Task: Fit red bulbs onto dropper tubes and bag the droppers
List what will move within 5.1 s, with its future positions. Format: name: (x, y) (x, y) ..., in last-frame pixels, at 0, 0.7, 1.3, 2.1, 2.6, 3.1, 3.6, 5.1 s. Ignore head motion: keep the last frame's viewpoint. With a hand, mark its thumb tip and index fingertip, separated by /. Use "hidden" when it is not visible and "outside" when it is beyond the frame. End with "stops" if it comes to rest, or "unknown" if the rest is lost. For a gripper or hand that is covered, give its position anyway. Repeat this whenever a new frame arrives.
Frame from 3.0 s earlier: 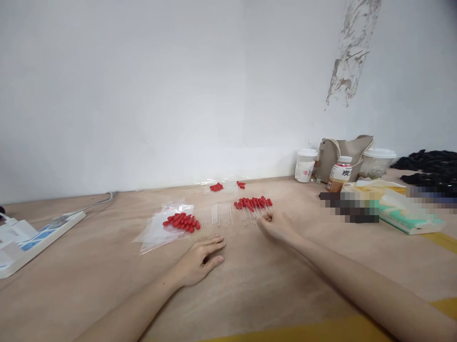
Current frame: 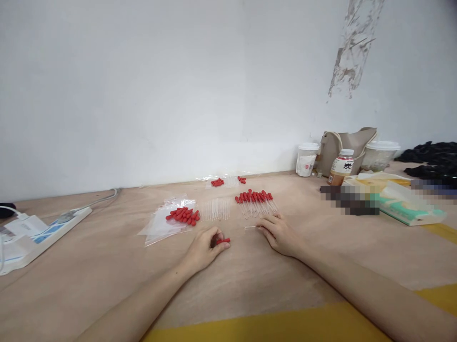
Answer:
red rubber bulb: (224, 241) (222, 236) (226, 240) (222, 245) (222, 241) (260, 209) hidden hidden
clear dropper tube: (252, 227) (236, 230) (236, 236) (235, 244) (232, 242) (265, 215) hidden hidden
left hand: (228, 243)/(223, 242) (225, 237)/(228, 237) (228, 241)/(232, 245) (229, 246)/(230, 248) (226, 245)/(230, 243) (221, 241)/(227, 235) (221, 242)/(228, 234) (194, 216)/(193, 216)
right hand: (262, 227)/(257, 229) (246, 230)/(241, 231) (245, 232)/(236, 233) (241, 242)/(240, 248) (239, 241)/(237, 243) (255, 209)/(254, 215) (247, 200)/(249, 206) (242, 214)/(245, 219)

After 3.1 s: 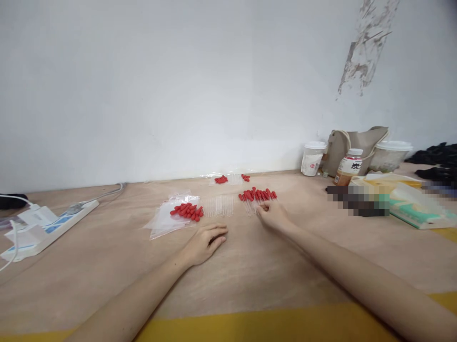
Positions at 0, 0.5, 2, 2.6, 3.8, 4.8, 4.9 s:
red rubber bulb: hidden hidden (196, 212) (206, 211) (226, 234) (225, 242) (225, 242)
clear dropper tube: hidden hidden (243, 210) (257, 220) (240, 232) (239, 240) (239, 240)
left hand: (224, 237)/(231, 232) (224, 238)/(231, 231) (198, 212)/(197, 211) (202, 214)/(204, 212) (230, 234)/(232, 237) (232, 243)/(233, 245) (232, 243)/(233, 245)
right hand: (259, 207)/(258, 213) (250, 198)/(253, 204) (246, 211)/(248, 216) (258, 220)/(258, 223) (250, 230)/(244, 231) (247, 238)/(244, 243) (246, 238)/(245, 244)

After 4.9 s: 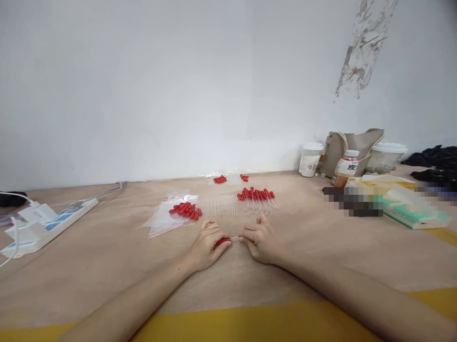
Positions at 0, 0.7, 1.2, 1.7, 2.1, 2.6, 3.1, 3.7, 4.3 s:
red rubber bulb: (223, 240) (259, 206) hidden hidden hidden hidden hidden hidden hidden
clear dropper tube: (236, 238) (265, 211) hidden hidden hidden hidden hidden hidden hidden
red rubber bulb: hidden hidden hidden hidden hidden (195, 213) (204, 209) (219, 233) (222, 230)
clear dropper tube: hidden hidden hidden hidden hidden (250, 219) (249, 221) (245, 221) (236, 226)
left hand: (229, 241)/(230, 244) (222, 237)/(228, 232) (222, 238)/(229, 230) (223, 239)/(230, 231) (222, 239)/(229, 232) (200, 212)/(197, 212) (203, 213)/(202, 214) (229, 232)/(230, 234) (226, 231)/(227, 231)
right hand: (243, 237)/(242, 243) (255, 206)/(256, 213) (244, 200)/(248, 205) (239, 205)/(241, 205) (238, 211)/(239, 207) (262, 221)/(255, 215) (261, 221)/(256, 223) (254, 224)/(248, 222) (246, 226)/(241, 228)

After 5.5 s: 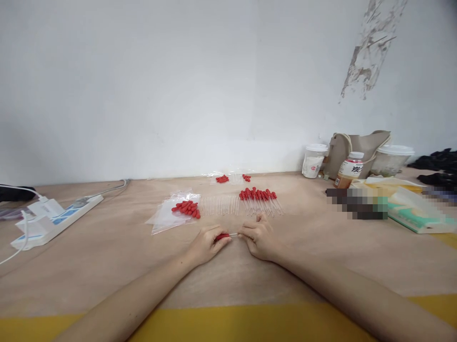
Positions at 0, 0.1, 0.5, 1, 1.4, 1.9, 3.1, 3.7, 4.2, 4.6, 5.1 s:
red rubber bulb: (222, 237) (222, 235) (235, 214) (272, 196) (271, 198) hidden hidden hidden hidden hidden hidden
clear dropper tube: (235, 235) (235, 233) (247, 219) (277, 204) (276, 206) hidden hidden hidden hidden hidden hidden
clear dropper tube: hidden hidden hidden hidden hidden hidden (255, 212) (238, 228) (238, 232) stops
left hand: (230, 237)/(229, 239) (230, 236)/(228, 238) (226, 236)/(227, 220) (225, 237)/(231, 229) (226, 237)/(231, 228) (219, 227)/(222, 225) (219, 233)/(218, 230) (226, 229)/(226, 229) (232, 235)/(233, 239) stops
right hand: (244, 234)/(240, 239) (242, 232)/(240, 237) (254, 222)/(251, 224) (270, 197)/(271, 201) (269, 200)/(271, 201) (240, 204)/(242, 208) (255, 212)/(254, 214) (248, 230)/(242, 230) (250, 229)/(239, 230) (249, 235)/(243, 238) (242, 233)/(239, 238)

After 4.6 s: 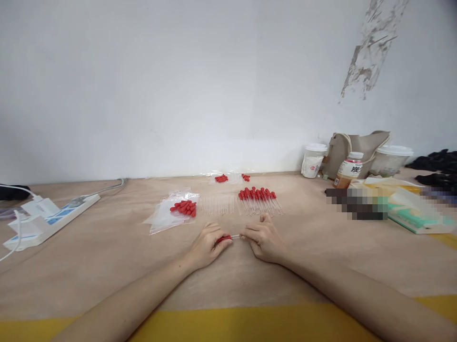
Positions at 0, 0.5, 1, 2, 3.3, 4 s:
red rubber bulb: (224, 238) (224, 237) (261, 206) hidden hidden hidden
clear dropper tube: (237, 237) (235, 235) (267, 212) hidden hidden hidden
red rubber bulb: hidden hidden hidden hidden (190, 202) (222, 228)
left hand: (231, 240)/(231, 243) (231, 237)/(230, 240) (225, 237)/(230, 220) (228, 240)/(234, 229) (195, 201)/(193, 202) (226, 228)/(228, 229)
right hand: (248, 235)/(242, 239) (242, 234)/(238, 238) (256, 208)/(257, 215) (237, 206)/(240, 210) (250, 227)/(254, 229) (247, 230)/(242, 230)

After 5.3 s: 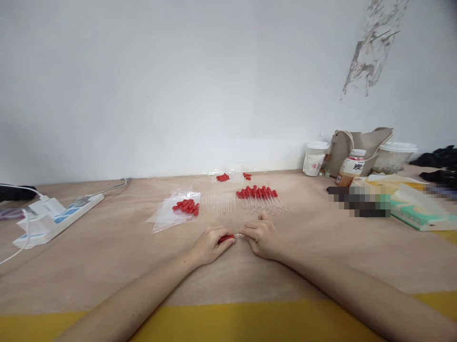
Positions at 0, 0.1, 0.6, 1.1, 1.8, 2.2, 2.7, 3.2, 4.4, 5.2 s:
red rubber bulb: (226, 237) (227, 238) (223, 232) (244, 185) hidden hidden hidden hidden hidden hidden
clear dropper tube: (239, 236) (239, 236) (238, 233) (253, 195) hidden hidden hidden hidden hidden hidden
red rubber bulb: hidden hidden hidden hidden hidden hidden hidden hidden (217, 206) (223, 224)
clear dropper tube: hidden hidden hidden hidden hidden hidden hidden hidden (248, 217) (238, 222)
pile of red bulbs: (186, 206) (186, 206) (186, 206) (186, 206) (186, 206) (188, 205) (200, 202) (205, 204) (202, 206) (202, 206)
left hand: (234, 239)/(235, 242) (234, 239)/(235, 241) (230, 236)/(231, 234) (227, 234)/(232, 224) (227, 234)/(232, 226) (194, 201)/(190, 194) (207, 202)/(205, 198) (215, 204)/(208, 196) (218, 206)/(216, 207) (227, 226)/(228, 226)
right hand: (246, 233)/(242, 238) (244, 234)/(241, 239) (246, 234)/(246, 237) (250, 193)/(251, 201) (241, 199)/(244, 203) (235, 199)/(239, 202) (237, 202)/(241, 204) (244, 206)/(242, 209) (259, 219)/(251, 216) (246, 221)/(242, 224)

